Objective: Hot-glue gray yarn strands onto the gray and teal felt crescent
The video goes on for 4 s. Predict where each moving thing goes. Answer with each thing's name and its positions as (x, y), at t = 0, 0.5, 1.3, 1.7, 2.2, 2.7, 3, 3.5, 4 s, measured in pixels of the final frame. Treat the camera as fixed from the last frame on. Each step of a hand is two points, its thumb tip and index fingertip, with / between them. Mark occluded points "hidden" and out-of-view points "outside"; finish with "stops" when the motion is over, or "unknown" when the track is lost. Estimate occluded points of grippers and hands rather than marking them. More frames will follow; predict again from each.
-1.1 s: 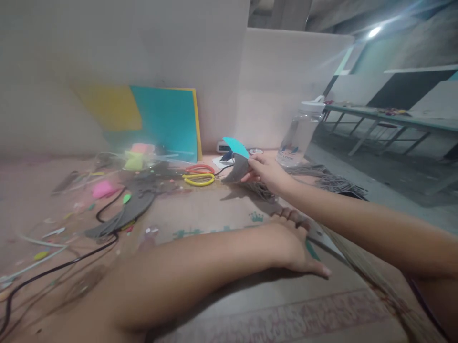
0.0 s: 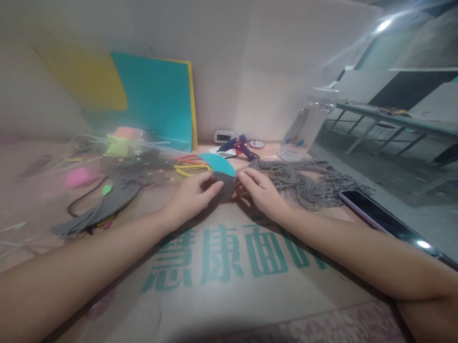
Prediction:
left hand: (223, 183)/(216, 192) (221, 182)/(222, 186) (223, 182)/(216, 187) (224, 184)/(216, 190) (224, 184)/(214, 188) (224, 187)/(225, 185) (225, 186)/(218, 189) (217, 177)/(217, 183) (212, 176)/(213, 179)
right hand: (237, 173)/(234, 183) (234, 179)/(231, 180) (232, 180)/(234, 186) (234, 178)/(234, 185) (236, 178)/(234, 181) (234, 183)/(237, 184) (234, 183)/(233, 182) (235, 176)/(239, 185) (232, 179)/(236, 186)

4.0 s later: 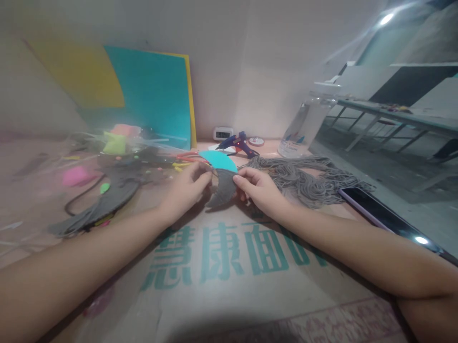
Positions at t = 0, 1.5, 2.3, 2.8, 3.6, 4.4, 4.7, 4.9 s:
gray and teal felt crescent: (225, 176) (224, 172) (223, 176) (226, 170) (225, 172) (221, 170) stops
left hand: (211, 174)/(212, 177) (218, 175)/(219, 181) (216, 173)/(218, 180) (225, 184)/(223, 185) (226, 188)/(222, 189) (220, 179)/(221, 179) (221, 181)/(224, 177) (221, 181)/(224, 176)
right hand: (232, 177)/(236, 183) (236, 171)/(236, 168) (235, 175)/(231, 177) (236, 172)/(236, 176) (230, 182)/(233, 186) (235, 174)/(235, 180) (232, 176)/(232, 177) (235, 170)/(230, 173)

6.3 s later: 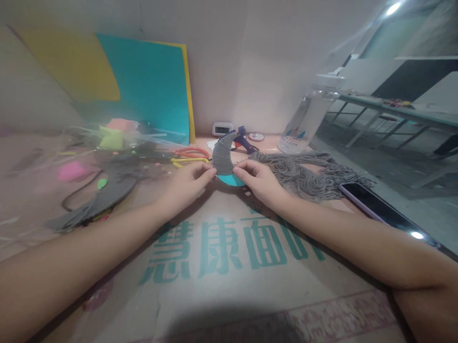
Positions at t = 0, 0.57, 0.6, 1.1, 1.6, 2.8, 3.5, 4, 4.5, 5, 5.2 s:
right hand: (233, 169)/(234, 174) (233, 170)/(233, 174) (233, 170)/(232, 175) (233, 169)/(230, 179) (231, 173)/(232, 179) (231, 171)/(230, 176) (230, 175)/(233, 181) (231, 179)/(234, 184) stops

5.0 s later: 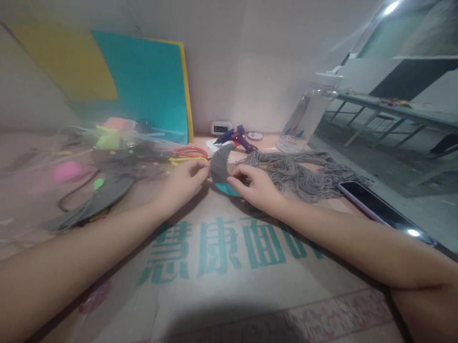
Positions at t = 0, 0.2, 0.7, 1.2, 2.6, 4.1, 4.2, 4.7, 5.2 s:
gray and teal felt crescent: (220, 171) (220, 171) (219, 172) (220, 171) (224, 169) (209, 169) (210, 169) (215, 166) (220, 159)
right hand: (230, 179)/(232, 184) (229, 179)/(233, 184) (229, 180)/(232, 184) (230, 178)/(232, 183) (232, 176)/(237, 181) (225, 185)/(225, 179) (229, 179)/(227, 173) (228, 176)/(230, 177) (231, 170)/(237, 171)

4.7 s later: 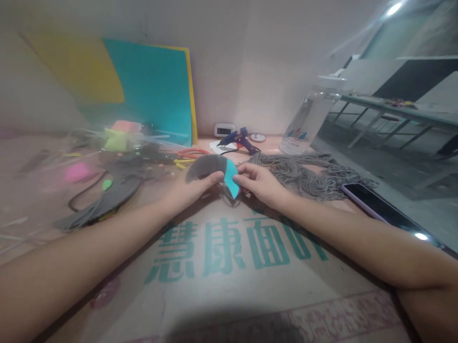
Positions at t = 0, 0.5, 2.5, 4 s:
gray and teal felt crescent: (219, 168) (224, 161) (238, 163) (230, 177)
left hand: (223, 173)/(222, 174) (228, 179)/(225, 182) (210, 163)/(210, 172) (217, 188)/(220, 188)
right hand: (232, 177)/(234, 179) (235, 172)/(241, 173) (236, 170)/(235, 166) (232, 184)/(231, 181)

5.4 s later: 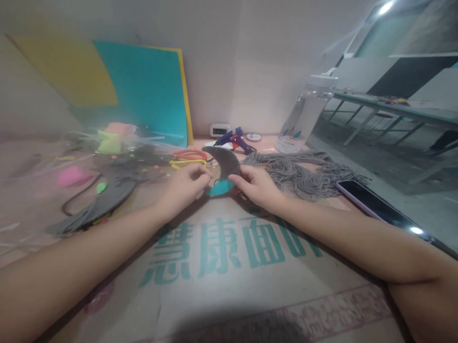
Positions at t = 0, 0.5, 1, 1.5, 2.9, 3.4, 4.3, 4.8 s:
gray and teal felt crescent: (228, 169) (228, 163) (229, 158) (221, 167) (228, 175) (228, 176) (220, 168) (217, 166)
dark blue hot glue gun: (235, 138) (235, 138) (235, 138) (235, 138) (235, 138) (227, 131) (266, 158) (259, 174)
left hand: (208, 177)/(210, 182) (212, 168)/(209, 177) (211, 170)/(216, 166) (215, 170)/(215, 176) (223, 181)/(221, 181) (222, 179)/(218, 184) (213, 170)/(213, 173) (206, 164)/(202, 177)
right hand: (229, 177)/(231, 183) (237, 162)/(240, 174) (232, 168)/(235, 167) (229, 171)/(234, 176) (249, 146)/(247, 139) (231, 146)/(231, 137) (255, 167)/(257, 169) (253, 183)/(258, 181)

